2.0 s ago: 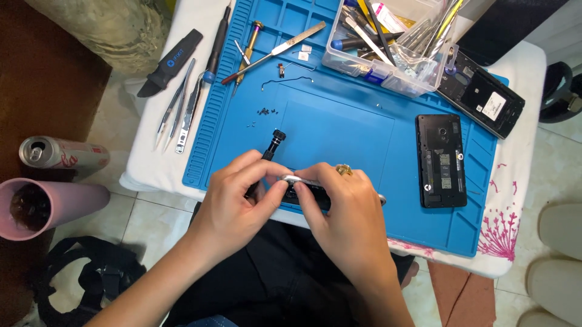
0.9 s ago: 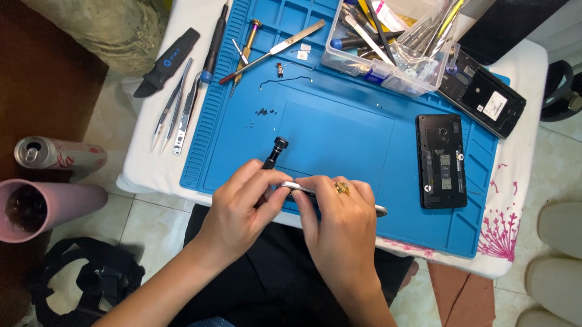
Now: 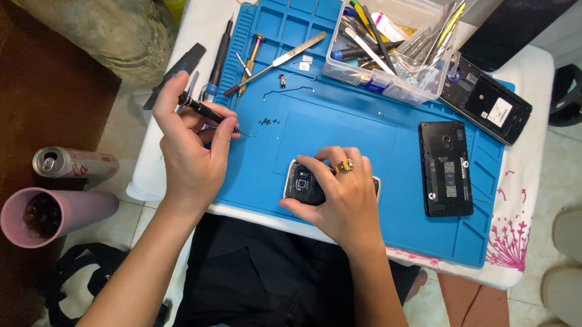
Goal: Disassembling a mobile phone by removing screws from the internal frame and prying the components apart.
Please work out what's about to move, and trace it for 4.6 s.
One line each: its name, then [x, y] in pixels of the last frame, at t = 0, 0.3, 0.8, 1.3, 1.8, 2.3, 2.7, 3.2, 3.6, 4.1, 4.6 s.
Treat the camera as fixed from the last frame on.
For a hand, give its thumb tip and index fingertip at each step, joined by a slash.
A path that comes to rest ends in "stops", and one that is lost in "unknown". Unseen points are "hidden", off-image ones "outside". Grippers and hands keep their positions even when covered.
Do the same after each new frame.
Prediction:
black precision screwdriver: [209, 114] [205, 112] [283, 137] [286, 136] [286, 138] [287, 140] [296, 145] [309, 151] [303, 150] stops
left hand: [229, 118]/[185, 78] [228, 117]/[175, 76] [300, 153]/[275, 109] [301, 152]/[279, 110] [301, 152]/[280, 109] [303, 154]/[282, 112] [305, 154]/[316, 142] [309, 150]/[328, 138] [315, 151]/[316, 136] [316, 152]/[317, 133] [317, 157]/[318, 132]
right hand: [279, 199]/[302, 160] [288, 191]/[306, 161] [324, 169]/[308, 164] stops

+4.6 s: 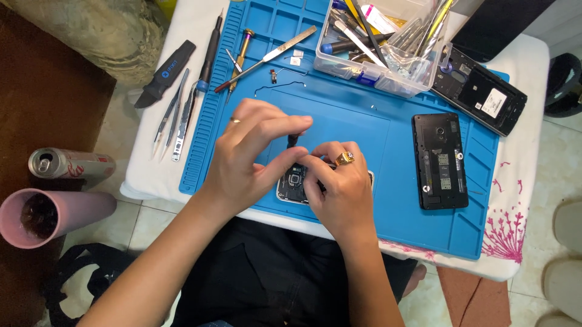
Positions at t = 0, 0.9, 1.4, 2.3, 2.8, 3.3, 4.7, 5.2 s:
black precision screwdriver: [292, 142] [203, 111] [219, 133] [273, 175] hidden hidden [229, 132] [203, 111]
left hand: [306, 150]/[307, 125] [193, 108]/[172, 83] [213, 132]/[191, 106] [272, 178]/[269, 161] [294, 181]/[305, 173] [298, 174]/[309, 171] [234, 135]/[208, 100] [203, 109]/[176, 82]
right hand: [317, 163]/[297, 157] [314, 164]/[292, 159] [315, 162]/[297, 159] [317, 162]/[298, 161] [314, 162]/[298, 161] [307, 163]/[298, 158] [276, 193]/[293, 155] [276, 193]/[290, 157]

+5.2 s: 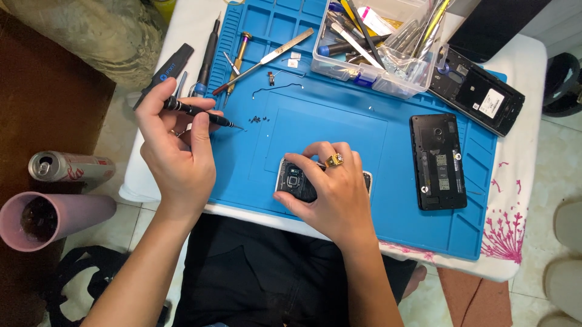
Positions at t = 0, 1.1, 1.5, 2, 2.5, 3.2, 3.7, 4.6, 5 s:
black precision screwdriver: [200, 114] [254, 172] [257, 172] [259, 174] [258, 175] [254, 173] [249, 169] [252, 178] [257, 182]
left hand: [200, 112]/[173, 85] [261, 170]/[240, 138] [261, 169]/[244, 139] [264, 171]/[249, 141] [264, 171]/[249, 141] [259, 168]/[240, 138] [253, 167]/[225, 138] [258, 173]/[231, 146] [267, 183]/[247, 158]
right hand: [275, 194]/[288, 158] [298, 169]/[291, 162] [298, 169]/[291, 162] [297, 172]/[290, 162] [287, 194]/[282, 165] [292, 190]/[284, 170] [285, 191]/[290, 195] [290, 187]/[288, 187] [293, 186]/[287, 181]

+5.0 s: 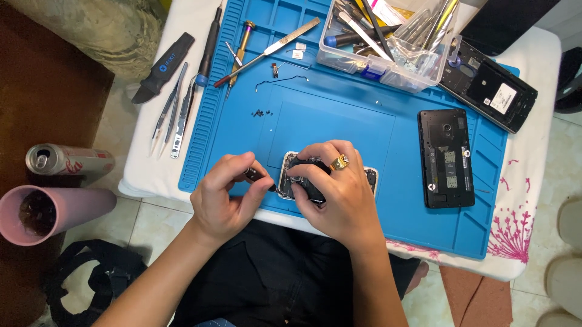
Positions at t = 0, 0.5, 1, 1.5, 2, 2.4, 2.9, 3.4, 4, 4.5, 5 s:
black precision screwdriver: [260, 178] hidden hidden hidden hidden [261, 162] [254, 160] hidden hidden hidden hidden
opened phone with silver rim: [327, 180] [329, 179] [329, 179] [330, 178] [333, 184] [359, 194] [359, 194] [346, 196] [361, 134] [356, 130] [358, 109]
black phone without back cover: [447, 158] [447, 158] [447, 158] [447, 158] [447, 158] [447, 158] [447, 158] [442, 160] [456, 150] [443, 152] [438, 155]
left hand: [270, 179]/[250, 153] [294, 197]/[305, 202] [296, 192]/[304, 189] [300, 204]/[307, 196] [261, 188]/[268, 170] [260, 172]/[270, 140] [260, 171]/[270, 139] [300, 204]/[315, 160] [330, 146]/[337, 107] [328, 148]/[344, 93] [341, 118]/[332, 97]
right hand: [298, 181]/[291, 176] [297, 182]/[293, 175] [295, 176]/[294, 172] [293, 178]/[296, 173] [302, 176]/[303, 173] [361, 220]/[343, 219] [333, 326]/[384, 292] [426, 179]/[487, 151] [455, 171]/[480, 144] [446, 180]/[468, 154] [449, 187]/[459, 157]

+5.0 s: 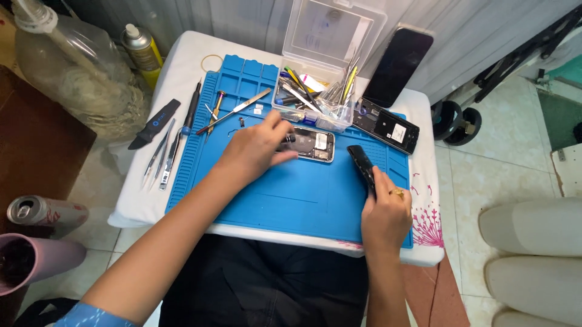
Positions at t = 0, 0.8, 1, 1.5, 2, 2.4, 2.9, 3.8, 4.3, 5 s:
black precision screwdriver: hidden [201, 140] [204, 140] [207, 139] [209, 139] [238, 159] [252, 164] [254, 162] [252, 165] [262, 155]
black phone without back cover: [365, 174] [295, 190] stops
left hand: [291, 150]/[283, 135] [208, 136]/[210, 136] [213, 137]/[213, 135] [218, 140]/[217, 133] [216, 138]/[212, 134] [246, 158]/[238, 151] [259, 164]/[253, 160] [261, 163]/[255, 158] [266, 168]/[255, 158] [267, 167]/[258, 142]
right hand: [375, 194]/[375, 170] [288, 207]/[296, 177] [290, 206]/[296, 176] [291, 205]/[298, 172] [294, 205]/[300, 173] [277, 194]/[282, 171] [279, 184]/[286, 183] [280, 182]/[288, 184] [274, 188]/[285, 178] [266, 196]/[274, 171]

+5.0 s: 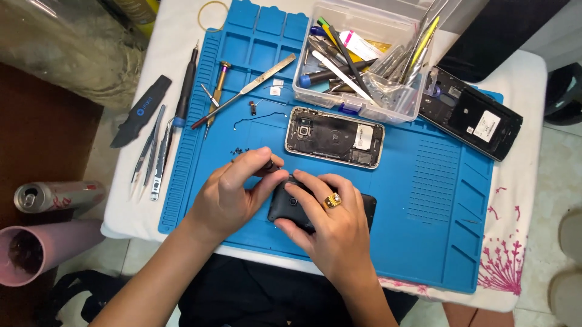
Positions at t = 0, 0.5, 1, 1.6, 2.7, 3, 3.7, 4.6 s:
black precision screwdriver: [272, 168] [276, 168] [280, 168] [280, 170] hidden hidden [220, 128] [267, 169]
left hand: [281, 179]/[265, 156] [289, 178]/[284, 165] [278, 171]/[279, 157] [276, 172]/[280, 161] [283, 175]/[286, 166] [283, 176]/[280, 161] [218, 128]/[197, 98] [263, 168]/[236, 135]
right hand: [278, 215]/[290, 185] [278, 215]/[289, 185] [277, 216]/[291, 185] [277, 215]/[290, 186] [277, 215]/[289, 185] [277, 216]/[290, 186] [278, 217]/[291, 187] [298, 202]/[304, 196]

